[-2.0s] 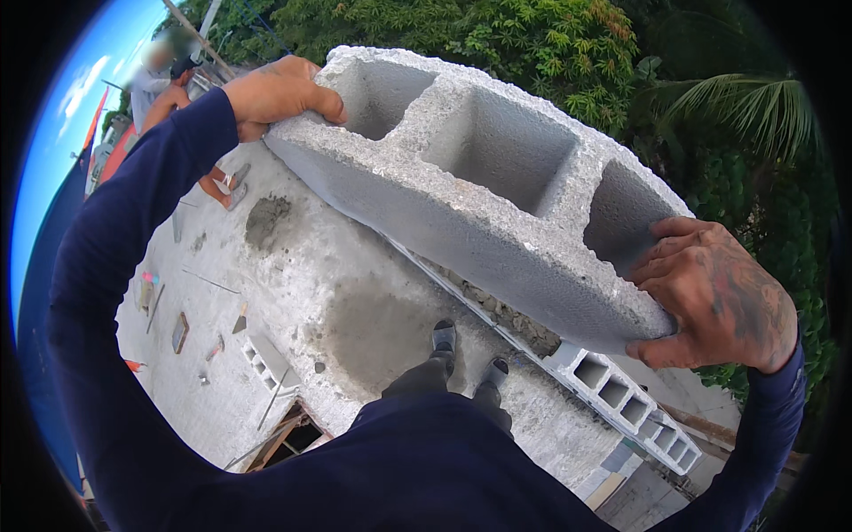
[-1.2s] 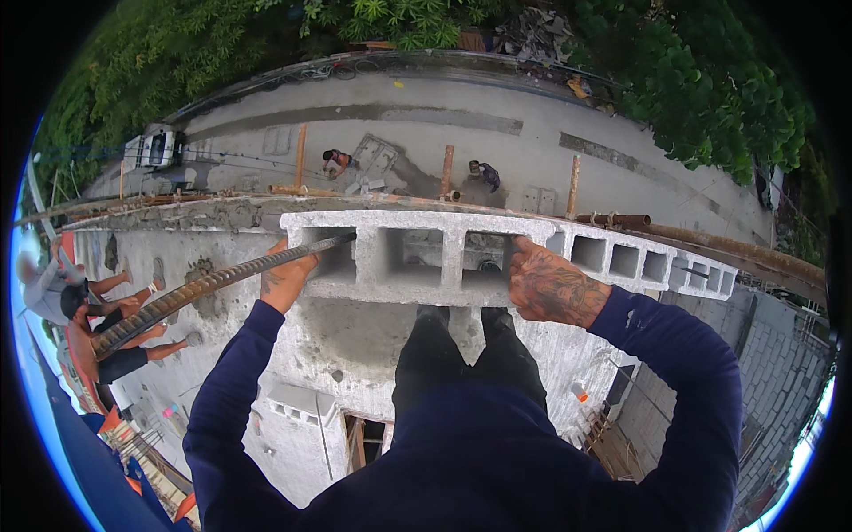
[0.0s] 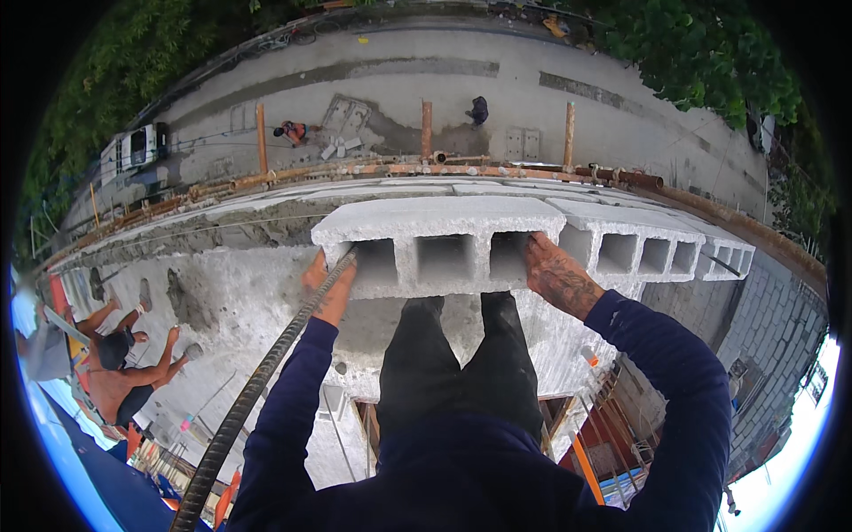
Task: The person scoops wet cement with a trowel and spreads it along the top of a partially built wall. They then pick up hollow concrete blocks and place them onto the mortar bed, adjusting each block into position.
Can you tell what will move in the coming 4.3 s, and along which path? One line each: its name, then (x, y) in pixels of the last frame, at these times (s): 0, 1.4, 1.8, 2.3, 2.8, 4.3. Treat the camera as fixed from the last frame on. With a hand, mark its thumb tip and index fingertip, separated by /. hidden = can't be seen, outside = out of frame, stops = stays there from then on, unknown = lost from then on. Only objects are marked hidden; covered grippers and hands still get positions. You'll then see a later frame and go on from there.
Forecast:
left hand: (352, 262)/(336, 249) (346, 264)/(336, 243) (351, 264)/(335, 248) (357, 264)/(335, 235) (359, 260)/(324, 234) (359, 260)/(325, 236)
right hand: (542, 272)/(541, 267) (532, 246)/(558, 237) (532, 242)/(554, 238) (532, 238)/(554, 232) (530, 237)/(560, 227) (526, 247)/(555, 232)

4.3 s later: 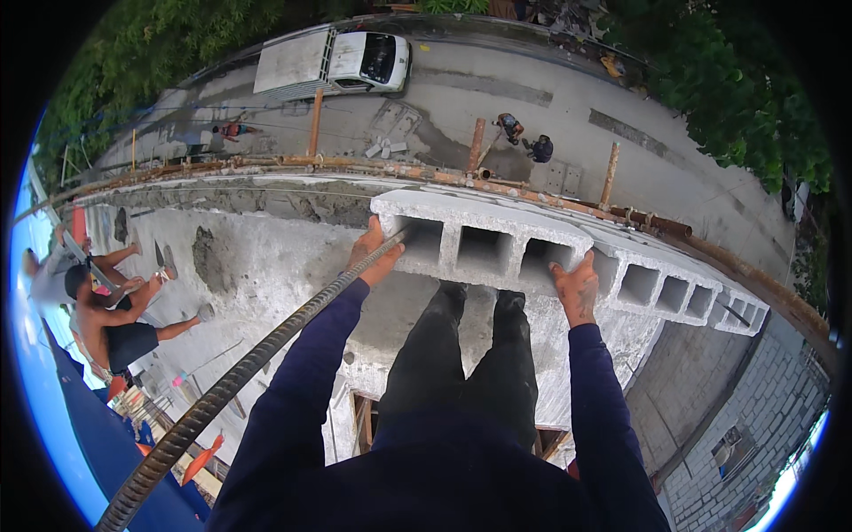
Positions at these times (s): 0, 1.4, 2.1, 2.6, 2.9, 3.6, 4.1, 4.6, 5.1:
gray three-cell hollow concrete block: (482, 239) (482, 239) (481, 241) (467, 245) (451, 244) (450, 243) (480, 243) stops
left hand: (398, 245)/(370, 216) (396, 238)/(378, 212) (395, 236)/(372, 212) (401, 233)/(386, 213) (402, 236)/(386, 214) (401, 235)/(388, 217) (398, 240)/(376, 211) stops
right hand: (556, 263)/(584, 254) (557, 259)/(586, 251) (556, 252)/(580, 248) (462, 215)/(485, 234) (393, 199)/(418, 212) (381, 199)/(406, 205) (570, 252)/(581, 265) (555, 270)/(573, 274) (551, 271)/(571, 272)

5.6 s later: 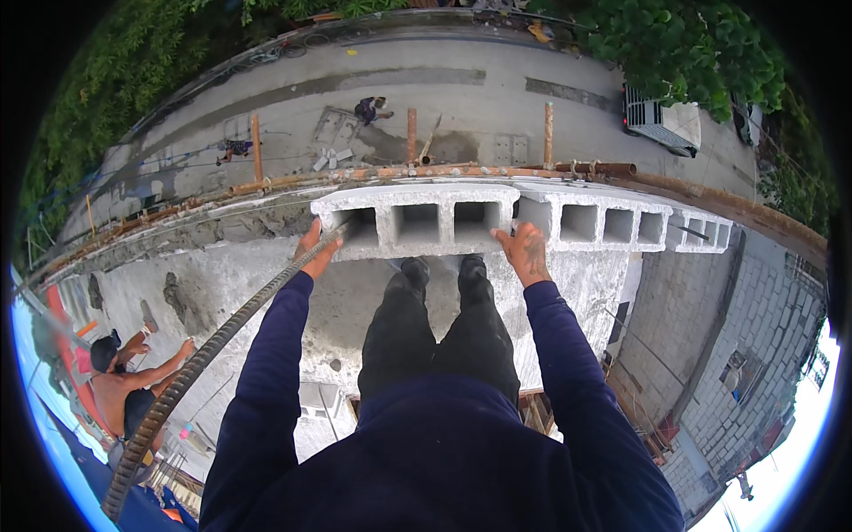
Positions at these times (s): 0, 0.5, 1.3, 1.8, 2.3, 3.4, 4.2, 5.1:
gray three-cell hollow concrete block: (415, 221) (414, 221) (415, 220) (415, 220) (414, 220) (390, 214) (390, 214) hidden
left hand: (339, 242)/(316, 219) (331, 263)/(304, 247) (327, 216)/(311, 212) (333, 220)/(324, 213) (333, 225)/(324, 215) (366, 262)/(350, 254) (360, 410)/(360, 407) (306, 418)/(312, 413)
right hand: (493, 233)/(514, 229) (502, 233)/(528, 228) (500, 197)/(520, 202) (492, 212)/(517, 217) (492, 214)/(515, 222) (499, 191)/(514, 190) (343, 273)/(354, 264) (208, 358)/(211, 353)

